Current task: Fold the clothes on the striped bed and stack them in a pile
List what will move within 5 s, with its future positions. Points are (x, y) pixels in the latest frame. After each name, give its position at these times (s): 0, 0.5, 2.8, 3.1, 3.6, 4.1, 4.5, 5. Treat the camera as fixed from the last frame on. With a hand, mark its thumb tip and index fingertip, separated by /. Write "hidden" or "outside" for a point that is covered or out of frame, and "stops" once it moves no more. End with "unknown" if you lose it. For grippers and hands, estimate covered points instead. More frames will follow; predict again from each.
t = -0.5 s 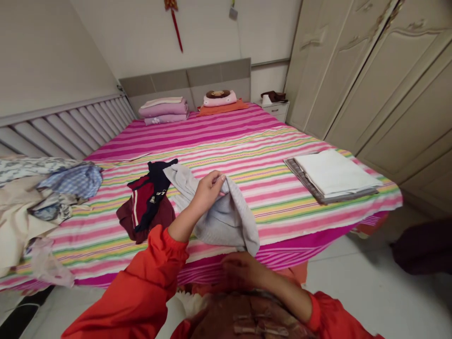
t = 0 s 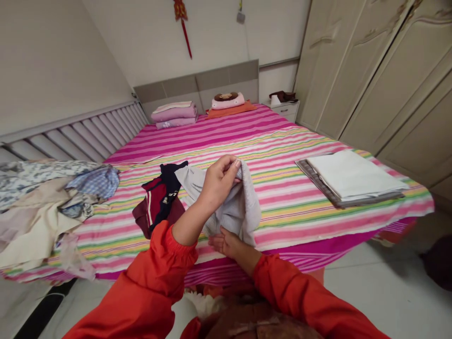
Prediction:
light grey ribbed short-sleeved top: (232, 207) (221, 205) (247, 187) (248, 188) (244, 156) (238, 141) (240, 186) (246, 202)
left hand: (244, 162)/(242, 166) (211, 159)/(211, 162) (213, 190)/(202, 186) (223, 207)/(221, 211) (212, 153)/(209, 158) (191, 142)/(191, 143) (207, 212)/(203, 215) (209, 237)/(207, 242)
right hand: (220, 226)/(213, 234) (211, 222)/(209, 231) (288, 187)/(294, 183) (291, 199)/(291, 204) (286, 145)/(287, 146) (300, 124)/(297, 128) (290, 202)/(291, 205) (309, 222)/(311, 221)

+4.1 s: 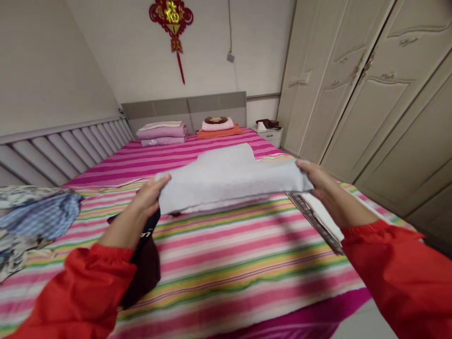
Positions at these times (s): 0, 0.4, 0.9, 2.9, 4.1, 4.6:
light grey ribbed short-sleeved top: (227, 179) (229, 224) (236, 243) (228, 223) (236, 219) (237, 233)
left hand: (172, 177)/(172, 178) (186, 264)/(182, 268) (187, 307)/(185, 309) (184, 197)/(182, 194) (211, 209)/(209, 202) (210, 210)/(209, 203)
right hand: (292, 162)/(290, 166) (287, 250)/(289, 253) (311, 277)/(312, 273) (252, 228)/(253, 219) (291, 171)/(290, 171) (220, 201)/(218, 195)

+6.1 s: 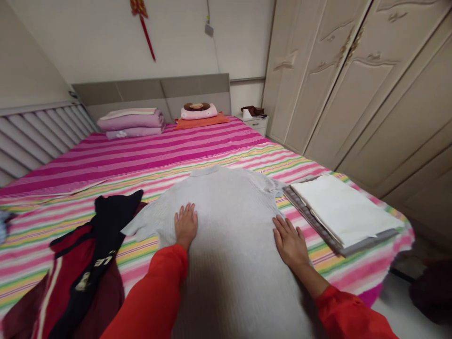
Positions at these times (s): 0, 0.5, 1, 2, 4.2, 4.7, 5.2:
light grey ribbed short-sleeved top: (230, 237) (230, 237) (230, 237) (230, 237) (240, 232) (247, 235) hidden
left hand: (192, 213)/(192, 205) (219, 245)/(216, 231) (225, 264)/(225, 245) (204, 294)/(205, 272) (184, 172)/(185, 179) (206, 209)/(207, 203) (233, 275)/(228, 252)
right hand: (276, 229)/(273, 218) (276, 229)/(273, 219) (271, 233)/(268, 223) (272, 276)/(263, 256) unknown

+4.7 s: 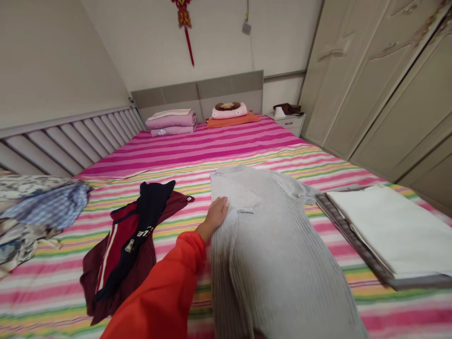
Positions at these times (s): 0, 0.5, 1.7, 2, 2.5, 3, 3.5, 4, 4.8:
light grey ribbed short-sleeved top: (268, 237) hidden (263, 231) (254, 231) (265, 235) (265, 235) (265, 235) (261, 237) (259, 240)
left hand: (229, 204)/(230, 199) (250, 272)/(247, 249) (257, 312)/(262, 282) (261, 316)/(264, 283) (261, 323)/(263, 283) (265, 335)/(271, 302) outside outside/(221, 320) outside/(228, 338)

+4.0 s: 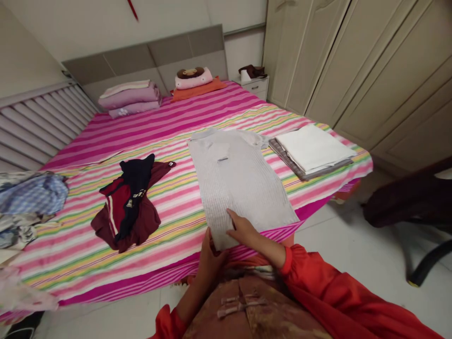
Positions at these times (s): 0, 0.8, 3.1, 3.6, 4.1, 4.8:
light grey ribbed short-sleeved top: (234, 182) (233, 183) (224, 181) (222, 183) (224, 179) (224, 179)
left hand: (228, 250)/(211, 227) (216, 250)/(216, 233) (235, 154)/(238, 141) (203, 138)/(204, 142) (230, 155)/(233, 149) (253, 220)/(260, 214)
right hand: (228, 231)/(226, 209) (231, 232)/(222, 222) unknown

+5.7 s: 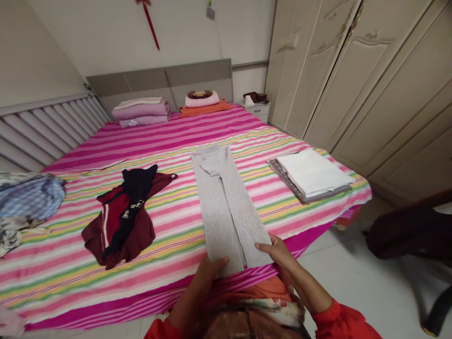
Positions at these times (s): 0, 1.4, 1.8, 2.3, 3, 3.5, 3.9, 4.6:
left hand: (228, 259)/(227, 250) (251, 270)/(253, 249) (220, 207)/(222, 198) (239, 228)/(246, 220) (215, 202)/(212, 195) (227, 256)/(232, 239) (209, 247)/(201, 240) (215, 243)/(222, 245)
right hand: (254, 243)/(256, 240) (248, 237)/(241, 225) (234, 210)/(231, 199) (237, 258)/(227, 246) (238, 204)/(239, 192) (253, 246)/(250, 230) (260, 243)/(260, 243) (262, 224)/(261, 218)

